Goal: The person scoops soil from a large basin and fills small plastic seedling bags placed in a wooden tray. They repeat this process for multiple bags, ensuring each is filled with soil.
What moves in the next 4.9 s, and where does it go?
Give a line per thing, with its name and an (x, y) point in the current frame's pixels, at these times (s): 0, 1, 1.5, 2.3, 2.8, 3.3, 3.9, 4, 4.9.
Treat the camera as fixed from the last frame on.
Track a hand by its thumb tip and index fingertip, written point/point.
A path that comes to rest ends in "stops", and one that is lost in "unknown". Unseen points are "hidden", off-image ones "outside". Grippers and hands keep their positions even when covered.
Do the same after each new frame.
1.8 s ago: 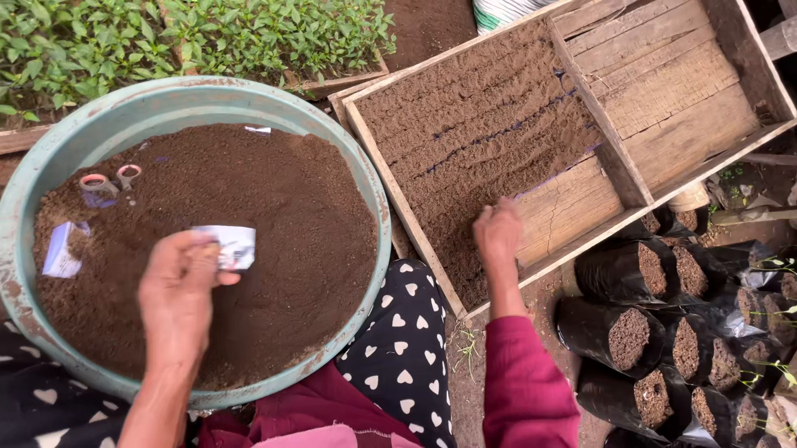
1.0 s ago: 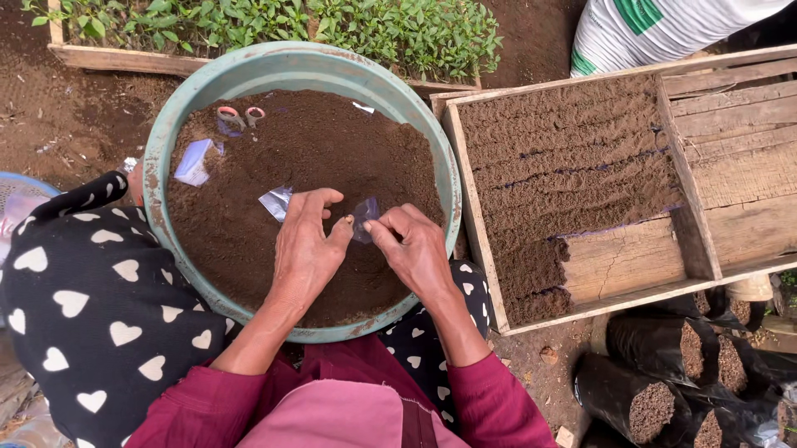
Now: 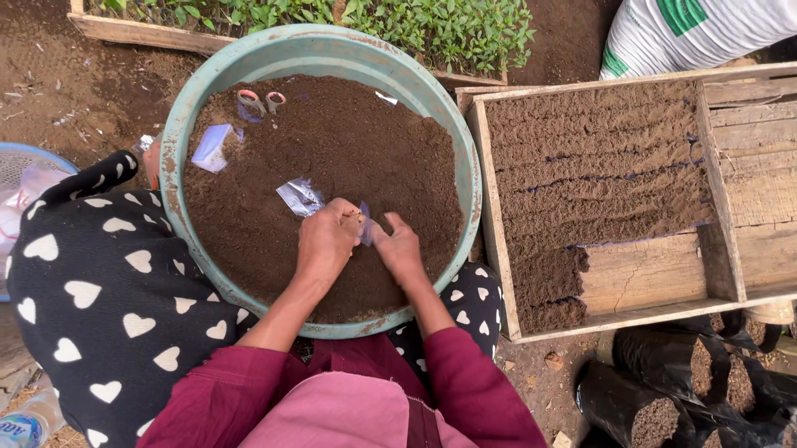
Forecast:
small clear purple seedling bag: (362, 224) (347, 217) (347, 217) (350, 221) (348, 223) (349, 218) (352, 217) (359, 217) (361, 217)
left hand: (355, 219)/(360, 219) (345, 224)/(342, 220) (340, 218)/(339, 205) (340, 215)/(341, 211) (339, 221)/(334, 203) (340, 222)/(335, 203) (346, 219)/(344, 205) (336, 196)/(345, 191) (356, 207)/(358, 188)
right hand: (373, 224)/(379, 219) (375, 154)/(368, 158) (362, 216)/(358, 217) (374, 214)/(376, 208) (377, 172)/(372, 170) (371, 215)/(369, 214) (368, 216)/(367, 211) (376, 213)/(369, 207) (375, 211)/(374, 205)

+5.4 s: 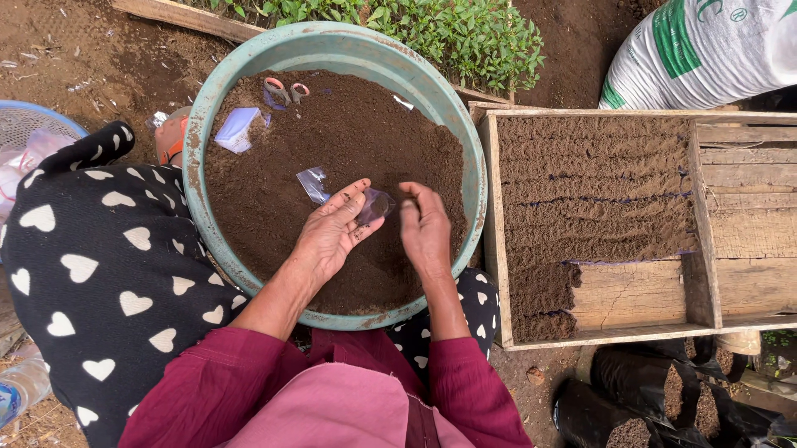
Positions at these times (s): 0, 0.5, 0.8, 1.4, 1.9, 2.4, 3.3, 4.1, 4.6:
small clear purple seedling bag: (374, 207) (371, 206) (364, 209) (367, 213) (368, 212) (376, 218) (592, 293) hidden hidden
small clear purple seedling bag: hidden hidden hidden hidden hidden hidden hidden (356, 187) (385, 218)
left hand: (364, 198)/(368, 183) (360, 193)/(364, 181) (359, 196)/(362, 183) (360, 196)/(359, 182) (359, 195)/(364, 186) (369, 205)/(373, 196) (300, 176)/(289, 157) (342, 182)/(345, 175) (376, 208)/(380, 203)
right hand: (414, 205)/(405, 186) (401, 217)/(397, 205) (399, 207)/(390, 184) (353, 256)/(373, 233) (393, 211)/(388, 192) (401, 206)/(393, 191) (595, 297)/(597, 286) (548, 266)/(556, 258) (399, 217)/(387, 207)

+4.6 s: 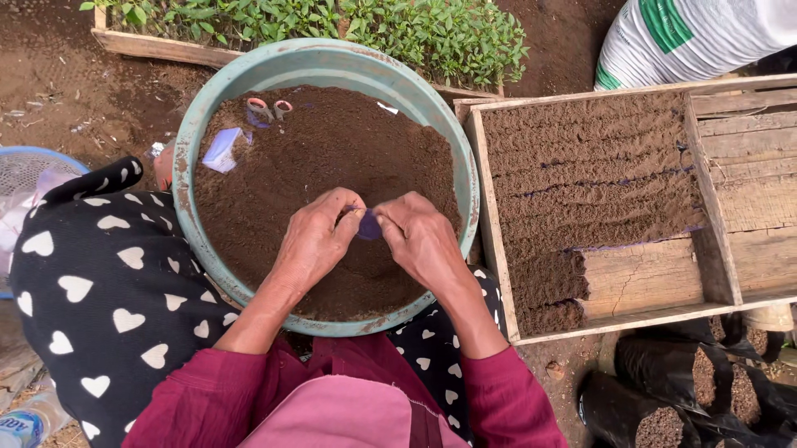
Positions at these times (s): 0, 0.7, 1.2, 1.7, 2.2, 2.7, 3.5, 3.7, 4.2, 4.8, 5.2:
small clear purple seedling bag: (367, 224) (360, 228) (352, 220) (354, 214) (344, 218) (347, 218) (333, 193) (332, 195) (352, 211) (434, 237) (616, 280)
left hand: (357, 214)/(362, 210) (356, 220)/(365, 222) (341, 218)/(346, 211) (352, 216)/(354, 219) (340, 221)/(342, 219) (341, 222)/(342, 206) (319, 187)/(322, 175) (321, 186)/(326, 176) (346, 205)/(351, 194) (336, 191)/(298, 160) (343, 223)/(353, 195)
right hand: (380, 221)/(368, 212) (351, 242)/(359, 241) (371, 215)/(375, 217) (385, 142)/(375, 142) (363, 153)/(357, 160) (360, 223)/(355, 212) (358, 208)/(351, 195) (352, 196)/(348, 181) (370, 200)/(366, 184) (425, 231)/(430, 220) (608, 282)/(619, 271)

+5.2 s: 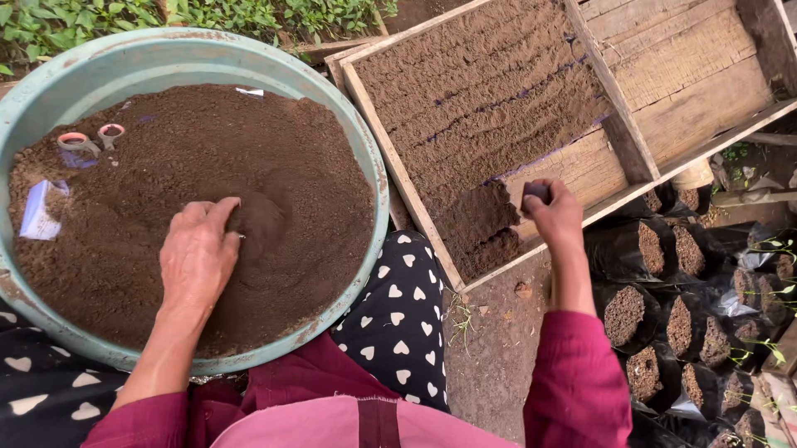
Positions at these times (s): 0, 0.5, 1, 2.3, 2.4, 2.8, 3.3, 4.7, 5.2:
small clear purple seedling bag: (537, 195) (521, 231) hidden hidden hidden hidden hidden hidden hidden
small clear purple seedling bag: hidden hidden (199, 186) (164, 183) (169, 183) (205, 199) (206, 217) (202, 200) (179, 241)
bunch of empty plastic seedling bags: hidden (206, 233) (206, 233) (141, 199) (148, 193) (149, 226) stops
left hand: (233, 238)/(233, 203) (161, 214)/(157, 198) (181, 197)/(180, 195) (150, 198)/(154, 191) (159, 201)/(162, 194) (179, 214)/(161, 204) (193, 217)/(206, 207) (189, 200)/(200, 193) (166, 242)/(176, 236)
right hand: (530, 200)/(538, 185) (522, 235)/(523, 226) (485, 215)/(491, 206) (212, 189)/(200, 190) (201, 199)/(191, 201) (205, 211)/(212, 217) (216, 200)/(214, 207) (303, 172)/(309, 180) (245, 236)/(253, 203)

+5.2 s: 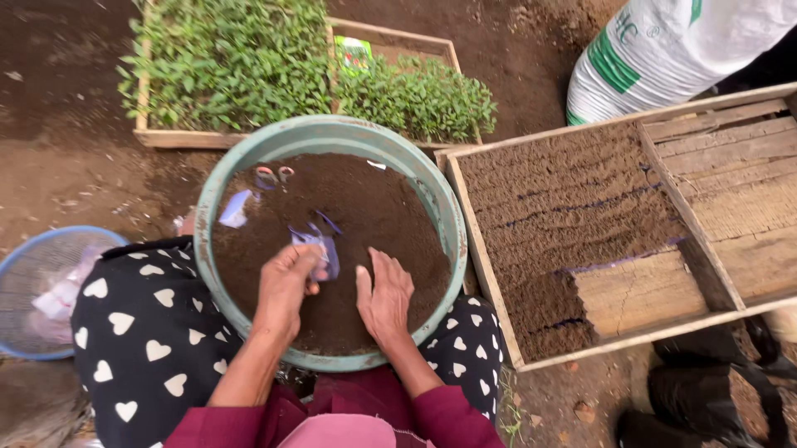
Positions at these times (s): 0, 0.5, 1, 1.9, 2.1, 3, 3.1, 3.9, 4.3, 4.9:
small clear purple seedling bag: (324, 258) (331, 290) (327, 305) (374, 285) (376, 285) (365, 292) (363, 290) (364, 277) stops
left hand: (316, 256)/(323, 254) (327, 286)/(333, 285) (320, 299)/(327, 300) (374, 277)/(373, 277) (368, 275)/(371, 277) (355, 285)/(352, 282) (354, 284)/(353, 285) (353, 276)/(355, 261) (357, 279)/(358, 271) (351, 276)/(356, 263)
right hand: (361, 270)/(372, 248) (366, 276)/(375, 256) (390, 263)/(388, 252) (404, 236)/(397, 242) (415, 221)/(404, 225) (368, 244)/(361, 248) (368, 270)/(359, 259) (367, 268)/(365, 261) (373, 271)/(371, 267) (368, 264)/(364, 255)

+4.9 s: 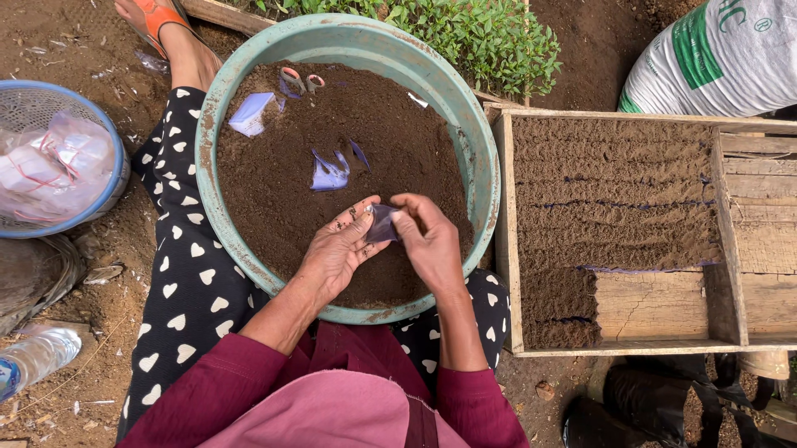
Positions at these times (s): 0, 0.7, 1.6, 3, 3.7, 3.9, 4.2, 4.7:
small clear purple seedling bag: (382, 224) (375, 219) (372, 221) (429, 224) (600, 281) (588, 275) (585, 274) hidden
small clear purple seedling bag: hidden hidden hidden hidden (398, 161) (409, 185) (423, 215) (413, 216)
left hand: (371, 217)/(377, 202) (363, 208)/(367, 198) (364, 203)/(365, 193) (372, 199)/(384, 178) (386, 153)/(391, 150) (398, 181)/(404, 173) (419, 211)/(423, 205) (410, 216)/(411, 212)
right hand: (398, 210)/(395, 198) (405, 215)/(403, 199) (388, 236)/(387, 216) (422, 215)/(424, 206) (597, 290)/(599, 279) (590, 275)/(589, 269) (592, 274)/(592, 278) (431, 228)/(421, 218)

